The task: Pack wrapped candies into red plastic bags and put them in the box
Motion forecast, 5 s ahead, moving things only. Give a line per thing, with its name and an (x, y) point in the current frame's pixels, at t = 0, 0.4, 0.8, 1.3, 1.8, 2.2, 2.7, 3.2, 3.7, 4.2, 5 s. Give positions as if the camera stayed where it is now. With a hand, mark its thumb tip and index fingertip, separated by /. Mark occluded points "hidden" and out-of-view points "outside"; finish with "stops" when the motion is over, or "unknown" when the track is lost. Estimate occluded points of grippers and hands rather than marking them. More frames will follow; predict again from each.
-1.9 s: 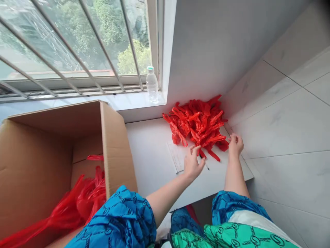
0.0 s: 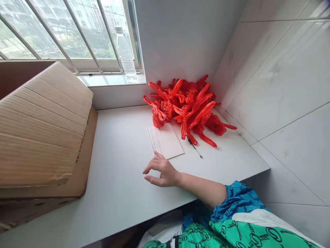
knotted red plastic bag: (159, 117) (159, 117) (155, 113) (149, 133) (150, 140) (148, 140) (151, 147) (157, 142) (156, 142) (161, 145) (161, 148)
right hand: (147, 176)/(148, 174) (176, 146)/(174, 145) (151, 123)/(152, 115) (157, 140)/(161, 130) (162, 146)/(161, 132) (155, 150)/(165, 127) (170, 140)/(172, 138) (168, 139)/(168, 136) (164, 141)/(166, 140) (160, 142)/(162, 132) (158, 149)/(159, 134)

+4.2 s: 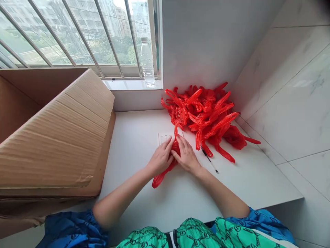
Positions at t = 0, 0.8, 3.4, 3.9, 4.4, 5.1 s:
knotted red plastic bag: (201, 132) (201, 132) (201, 132) (201, 132) (200, 128) (192, 130)
left hand: (172, 151)/(173, 139) (173, 158)/(173, 143) unknown
right hand: (175, 149)/(177, 138) (171, 155)/(174, 140) (177, 158)/(178, 155) (175, 152)/(172, 151) (203, 125)/(203, 120) (197, 127)/(196, 115)

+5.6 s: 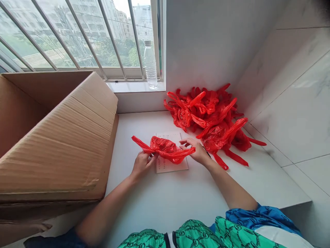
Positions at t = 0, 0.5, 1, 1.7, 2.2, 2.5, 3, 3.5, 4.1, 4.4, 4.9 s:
knotted red plastic bag: (166, 149) (171, 148) (170, 151) (167, 158) (167, 152) (168, 150) (166, 151) (165, 147) (169, 152) stops
left hand: (156, 154)/(156, 156) (162, 149)/(162, 151) (165, 150)/(165, 146) (163, 152)/(164, 147) (157, 148)/(158, 140) (168, 159)/(172, 152) (159, 151)/(158, 149) (153, 147)/(153, 144) (165, 154)/(166, 142) (167, 160)/(170, 146) (167, 161)/(170, 146)
right hand: (181, 147)/(180, 143) (179, 149)/(179, 151) (173, 151)/(170, 144) (179, 147)/(179, 148) (179, 146)/(178, 145) (179, 146)/(177, 143) (177, 148)/(176, 150) (179, 146)/(177, 147) (172, 152)/(172, 141) (170, 158)/(170, 144) (171, 158)/(170, 144)

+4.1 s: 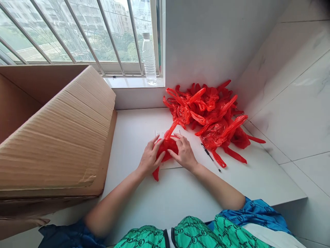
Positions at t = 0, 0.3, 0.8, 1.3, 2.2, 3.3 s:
left hand: (163, 151)/(164, 139) (165, 157)/(168, 143) stops

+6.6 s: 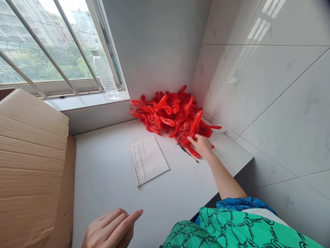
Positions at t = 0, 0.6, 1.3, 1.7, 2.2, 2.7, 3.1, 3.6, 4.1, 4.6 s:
knotted red plastic bag: (186, 133) (150, 151) (146, 168) (143, 170) (147, 169) (147, 167) (146, 168) (147, 163) (142, 160) (141, 168)
left hand: (127, 220)/(144, 212) (130, 178)/(132, 169) (141, 171)/(140, 165) (137, 169)/(137, 161) (145, 173)/(141, 159) (145, 174)/(139, 160) (146, 174)/(139, 162) (150, 175)/(150, 168) (144, 172)/(147, 170) (137, 169)/(141, 166)
right hand: (189, 137)/(195, 143) (162, 144)/(159, 142) (157, 167)/(160, 164) (156, 159)/(157, 157) (154, 172)/(151, 160) (145, 183)/(140, 165) (148, 182)/(146, 164) (162, 161)/(162, 164) (155, 163)/(152, 159) (152, 164)/(156, 167)

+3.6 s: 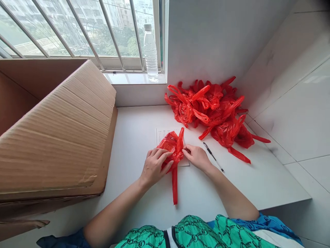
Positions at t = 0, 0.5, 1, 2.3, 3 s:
knotted red plastic bag: (171, 148) (168, 145) (166, 152) (161, 157) (170, 166)
left hand: (171, 160)/(172, 154) (167, 155)/(169, 154) (161, 151)/(165, 149) (153, 147)/(153, 142) (163, 156)/(166, 151)
right hand: (184, 151)/(184, 153) (179, 151)/(176, 146) (176, 152)/(178, 156) (165, 170)/(163, 151) (164, 162)/(167, 145)

